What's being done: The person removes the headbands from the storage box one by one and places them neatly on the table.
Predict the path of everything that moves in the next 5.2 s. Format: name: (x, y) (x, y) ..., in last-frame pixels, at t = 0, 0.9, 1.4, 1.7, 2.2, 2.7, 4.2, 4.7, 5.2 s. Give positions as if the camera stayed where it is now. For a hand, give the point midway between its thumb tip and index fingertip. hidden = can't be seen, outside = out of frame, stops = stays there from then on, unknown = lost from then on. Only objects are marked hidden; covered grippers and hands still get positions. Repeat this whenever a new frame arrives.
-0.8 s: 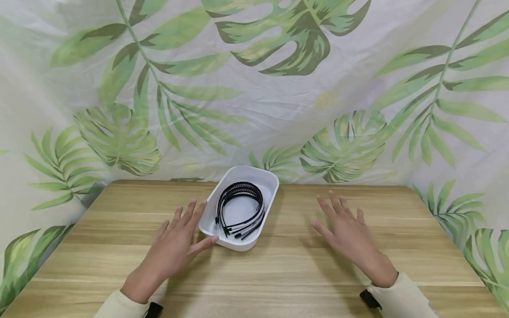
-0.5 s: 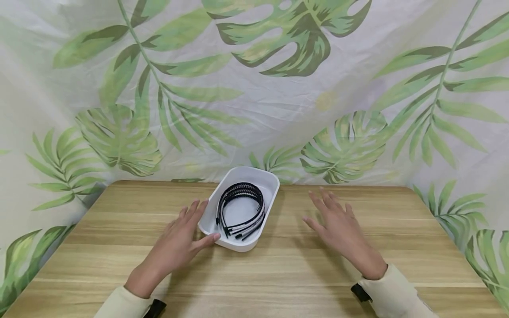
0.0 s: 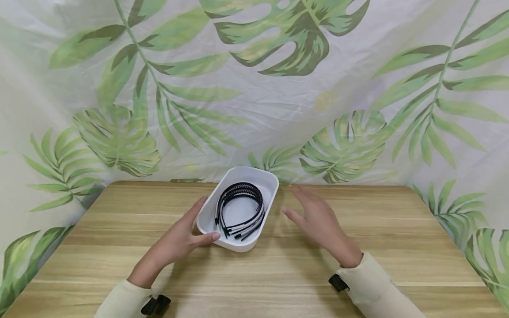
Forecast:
right hand: (277, 196) (252, 186) (247, 183) stops

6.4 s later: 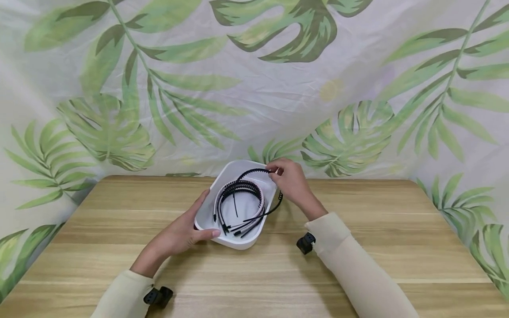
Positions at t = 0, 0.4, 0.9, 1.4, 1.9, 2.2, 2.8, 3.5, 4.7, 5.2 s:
black headband: (258, 193) (266, 192) (275, 191) (289, 191) (299, 191) (301, 192) (304, 193) (307, 195) (303, 200) (303, 201)
right hand: (258, 172) (266, 170) (274, 170) (285, 169) (293, 171) (295, 171) (296, 172) (296, 175) (291, 180) (291, 180)

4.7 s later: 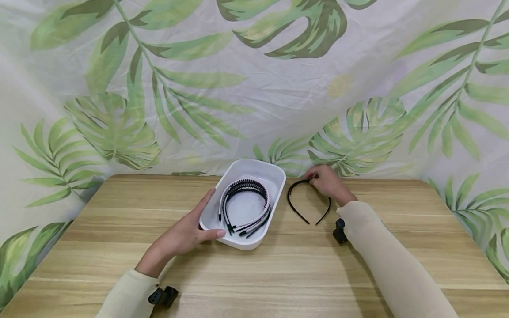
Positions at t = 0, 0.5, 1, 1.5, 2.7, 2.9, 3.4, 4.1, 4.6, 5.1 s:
right hand: (297, 180) (298, 179) (298, 180) (295, 179) (290, 177) (287, 178) (273, 180) (256, 181) (251, 181) (249, 181)

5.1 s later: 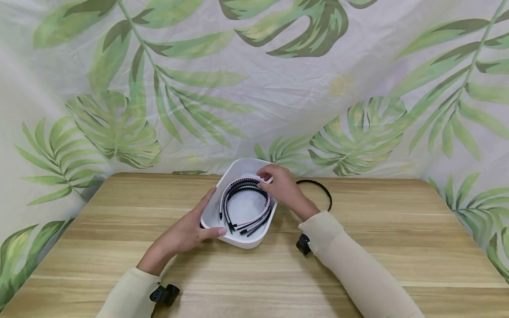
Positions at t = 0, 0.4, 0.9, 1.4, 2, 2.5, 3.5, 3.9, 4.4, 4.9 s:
pink headband with black teeth and tips: (245, 203) (245, 203) (245, 203) (244, 203) (246, 202) (246, 202) (251, 199) (256, 201) (259, 202) (264, 205)
right hand: (249, 180) (248, 180) (248, 181) (250, 180) (250, 180) (249, 178) (253, 173) (254, 172) (257, 173) (261, 177)

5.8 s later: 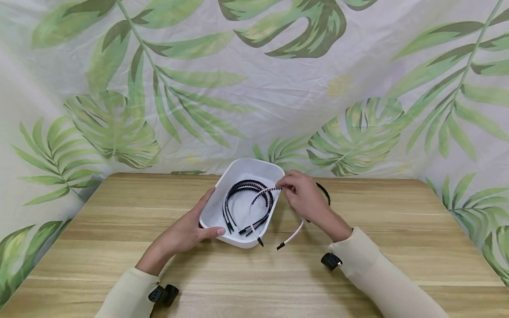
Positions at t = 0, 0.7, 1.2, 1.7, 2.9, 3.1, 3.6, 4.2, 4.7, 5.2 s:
pink headband with black teeth and tips: (277, 216) (293, 227) (306, 239) (317, 252) (320, 258) stops
right hand: (270, 187) (285, 198) (295, 209) (303, 220) (306, 227) stops

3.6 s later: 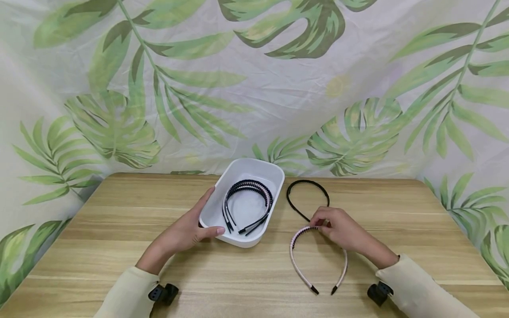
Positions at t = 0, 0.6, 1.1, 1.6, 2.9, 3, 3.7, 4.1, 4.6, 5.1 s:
right hand: (303, 228) (301, 228) (301, 228) (303, 225) (292, 209) (291, 208) (277, 197) (268, 191) (259, 184) (254, 179)

